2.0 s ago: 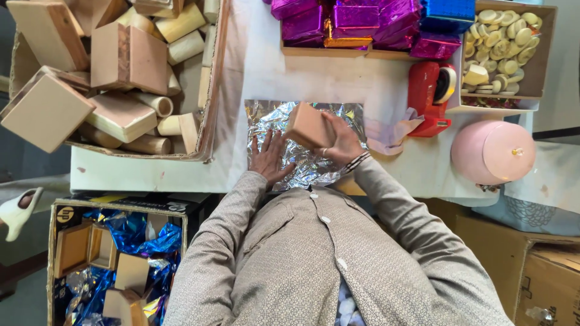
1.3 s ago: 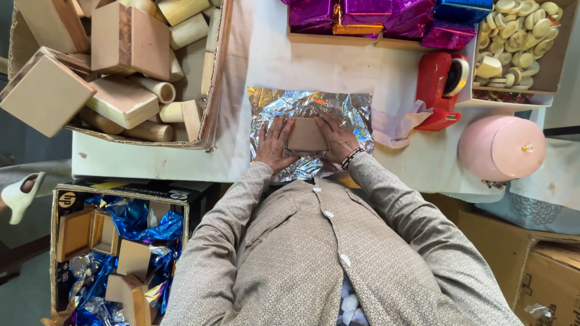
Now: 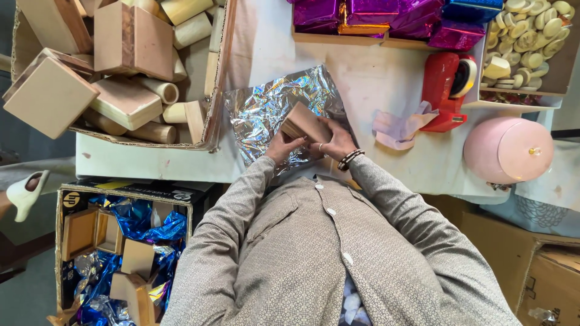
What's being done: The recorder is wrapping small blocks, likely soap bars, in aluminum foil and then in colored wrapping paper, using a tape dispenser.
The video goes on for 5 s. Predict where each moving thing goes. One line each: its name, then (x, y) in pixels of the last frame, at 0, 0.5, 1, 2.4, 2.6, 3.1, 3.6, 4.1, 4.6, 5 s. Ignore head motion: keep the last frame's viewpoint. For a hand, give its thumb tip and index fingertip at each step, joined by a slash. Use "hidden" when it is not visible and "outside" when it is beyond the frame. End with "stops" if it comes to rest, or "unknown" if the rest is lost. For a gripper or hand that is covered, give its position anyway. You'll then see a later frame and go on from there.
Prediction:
tan wooden block: (305, 127) (328, 116) (311, 124) (315, 125) (343, 115) (302, 117) (331, 110) (314, 117) (312, 124) (314, 124)
blue and silver foil wrapping sheet: (285, 123) (287, 118) (292, 121) (280, 119) (281, 118) (277, 120) (285, 118) (301, 121) (309, 124) (307, 124)
left hand: (304, 141)/(297, 130) (311, 171)/(316, 151) (307, 169)/(311, 162) (299, 139)/(290, 127) (303, 163)/(299, 137) (318, 172)/(331, 154) (302, 166)/(319, 143) (330, 173)/(343, 149) (310, 175)/(316, 153) (299, 157)/(301, 154)
right hand: (312, 149)/(320, 116) (328, 139)/(345, 108) (320, 148)/(319, 117) (335, 132)/(335, 122) (361, 123)/(360, 118) (327, 128)/(323, 115) (350, 119)/(348, 115) (337, 123)/(335, 112) (333, 127)/(329, 122) (333, 125)/(333, 123)

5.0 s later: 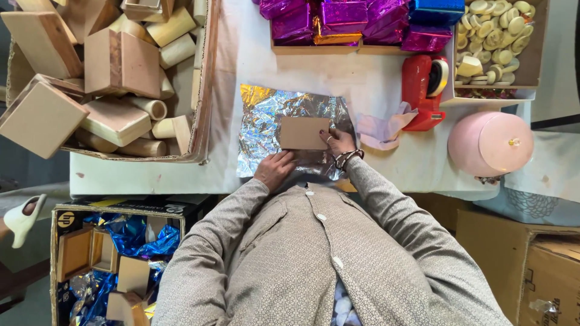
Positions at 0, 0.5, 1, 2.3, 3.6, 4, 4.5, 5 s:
tan wooden block: (304, 133) (306, 128) (304, 131) (323, 125) stops
blue and silver foil wrapping sheet: (295, 134) (304, 121) (302, 121) (302, 124) (317, 116) (316, 115) (312, 116) (310, 115)
left hand: (290, 167)/(292, 163) (296, 145)/(295, 143) (296, 143)/(293, 141) (282, 159)/(283, 157) (307, 136)/(302, 134) (281, 149)/(281, 140) (274, 164)/(270, 140) (259, 158)/(259, 155)
right hand: (322, 133)/(322, 131) (318, 155)/(323, 143) (319, 156)/(322, 136) (362, 151)/(359, 147) (345, 130)/(344, 123) (347, 121)/(347, 116) (363, 149)/(355, 123) (371, 134)/(369, 129)

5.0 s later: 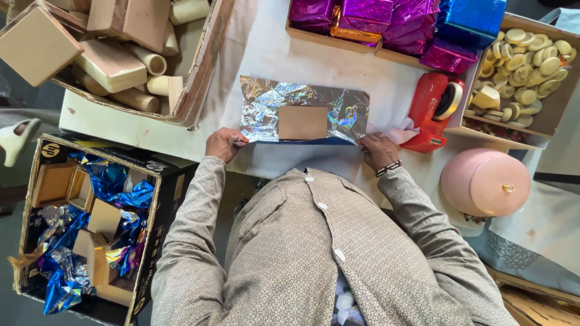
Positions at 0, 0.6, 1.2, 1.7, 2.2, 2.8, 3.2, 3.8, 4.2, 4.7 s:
tan wooden block: (303, 122) (303, 122) (303, 122) (312, 111) (316, 110) (321, 110) (318, 111) (305, 114) (304, 123) (309, 118)
left hand: (244, 143)/(245, 140) (253, 126)/(252, 121) (286, 113)/(290, 96) (303, 122)/(310, 113) (303, 97)/(307, 74) (309, 107)/(312, 108) (308, 108)/(312, 97) (298, 134)/(304, 126) (298, 147)/(304, 147) (301, 127)/(301, 124)
right hand: (361, 147)/(360, 142) (348, 128)/(352, 124) (349, 117)/(352, 116) (328, 128)/(324, 122) (322, 138)/(310, 125) (320, 135)/(310, 124) (317, 135)/(311, 124) (320, 115)/(311, 100) (319, 125)/(307, 108) (321, 129)/(325, 121)

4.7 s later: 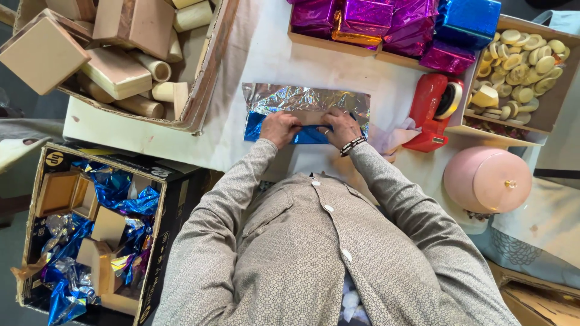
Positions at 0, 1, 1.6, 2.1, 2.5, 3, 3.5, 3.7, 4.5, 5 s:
blue and silver foil wrapping sheet: (306, 114) (307, 114) (306, 118) (304, 118) (303, 116) (304, 118) (304, 120) (305, 120) (305, 129) (305, 128)
left hand: (300, 130)/(299, 127) (298, 127)/(298, 119) (302, 143)/(305, 119) (301, 143)/(305, 116) (300, 142)/(304, 116) (301, 141)/(303, 112) (294, 112)/(300, 97) (296, 101)/(302, 79) (300, 129)/(302, 128) (301, 137)/(307, 125)
right hand: (319, 131)/(323, 123) (323, 126)/(333, 122) (340, 135)/(343, 112) (353, 144)/(352, 137) (364, 130)/(365, 123) (329, 130)/(326, 125) (318, 144)/(305, 134) (317, 145)/(306, 135) (314, 145)/(307, 136) (326, 123)/(319, 109)

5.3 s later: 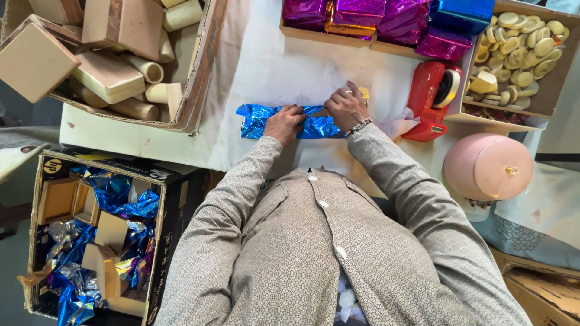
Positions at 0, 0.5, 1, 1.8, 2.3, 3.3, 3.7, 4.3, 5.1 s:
tan wooden block: (309, 116) (312, 118) (306, 118) (296, 118) hidden hidden hidden hidden hidden
left hand: (299, 130)/(304, 116) (301, 131)/(307, 118) (291, 127)/(293, 109) (258, 117)/(263, 114) (299, 124)/(304, 112) (296, 123)/(307, 112) (304, 128)/(305, 118) stops
right hand: (329, 109)/(327, 106) (336, 118)/(333, 109) (316, 130)/(312, 112) (316, 130)/(312, 112) (317, 130)/(313, 112) (320, 121)/(318, 117) (325, 124)/(318, 116) (330, 130)/(325, 121) (346, 122)/(344, 118)

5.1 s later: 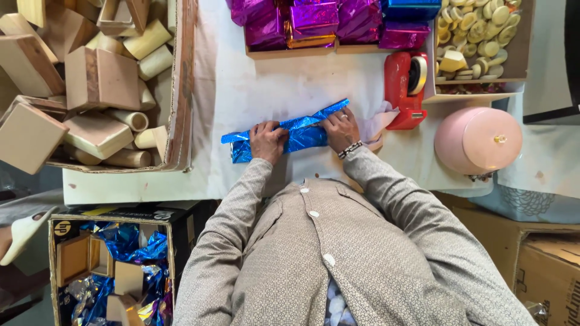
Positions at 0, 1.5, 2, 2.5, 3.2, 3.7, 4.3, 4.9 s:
tan wooden block: hidden hidden (282, 138) (284, 134) (290, 128) (285, 132) (287, 132) (295, 127)
blue and silver foil wrapping sheet: (290, 135) (289, 136) (291, 137) (290, 135) (290, 127) (277, 124) (279, 123) (284, 123)
left hand: (286, 137)/(286, 133) (286, 140)/(285, 123) (249, 139)/(233, 134) (237, 144)/(233, 141) (290, 150)/(289, 145) (290, 169)/(291, 168) (288, 160)/(288, 159) (288, 139)/(282, 135)
right hand: (325, 124)/(322, 122) (300, 158)/(296, 126) (302, 157)/(299, 125) (303, 156)/(300, 122) (301, 154)/(307, 134) (293, 147)/(289, 112) (294, 150)/(293, 119) (317, 143)/(321, 135)

